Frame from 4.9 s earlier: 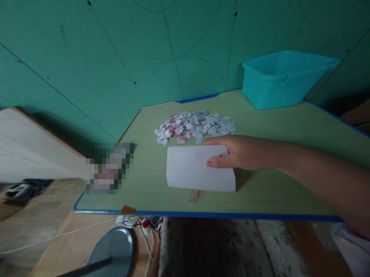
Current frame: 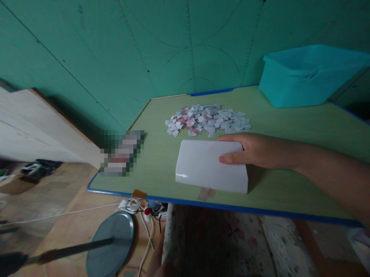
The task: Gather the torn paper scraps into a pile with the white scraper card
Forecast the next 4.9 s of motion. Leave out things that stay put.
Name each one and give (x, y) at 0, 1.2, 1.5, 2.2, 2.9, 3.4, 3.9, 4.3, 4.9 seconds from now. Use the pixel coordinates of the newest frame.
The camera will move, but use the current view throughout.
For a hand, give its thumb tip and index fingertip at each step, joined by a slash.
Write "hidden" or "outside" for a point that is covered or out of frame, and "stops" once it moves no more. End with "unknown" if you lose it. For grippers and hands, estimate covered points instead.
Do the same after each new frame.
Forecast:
white scraper card: (212, 165) (209, 177) (210, 177) (210, 177) (209, 177) (208, 177) (208, 179) (208, 179) (209, 171)
right hand: (218, 161)/(207, 153) (216, 171)/(205, 164) (216, 171)/(205, 164) (217, 171)/(203, 162) (218, 173)/(204, 165) (217, 173)/(203, 166) (216, 176)/(209, 172) (217, 176)/(206, 171) (217, 168)/(210, 164)

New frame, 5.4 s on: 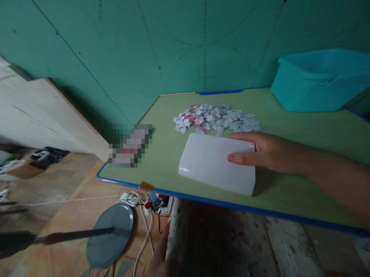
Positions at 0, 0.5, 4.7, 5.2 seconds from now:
white scraper card: (217, 162) (229, 127) (229, 116) (216, 133)
left hand: (180, 242)/(177, 219) (180, 246)/(177, 221) (174, 208)/(170, 205) (168, 196)/(165, 196)
right hand: (227, 159)/(216, 151) (239, 128)/(230, 117) (237, 121)/(232, 117) (229, 135)/(221, 134)

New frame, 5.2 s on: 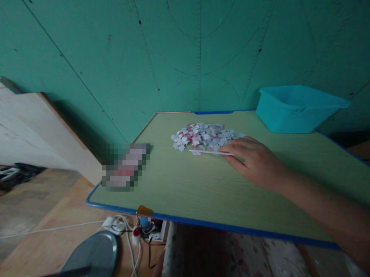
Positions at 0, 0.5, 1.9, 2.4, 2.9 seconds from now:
white scraper card: (214, 153) (220, 151) (247, 145) (238, 148) (239, 145)
left hand: (166, 221)/(162, 220) (164, 219)/(171, 214) (161, 227)/(152, 233) (159, 222)/(152, 231) (160, 222)/(154, 225)
right hand: (227, 155)/(218, 154) (233, 156)/(225, 155) (253, 140)/(239, 135) (249, 145)/(237, 145) (247, 144)/(243, 145)

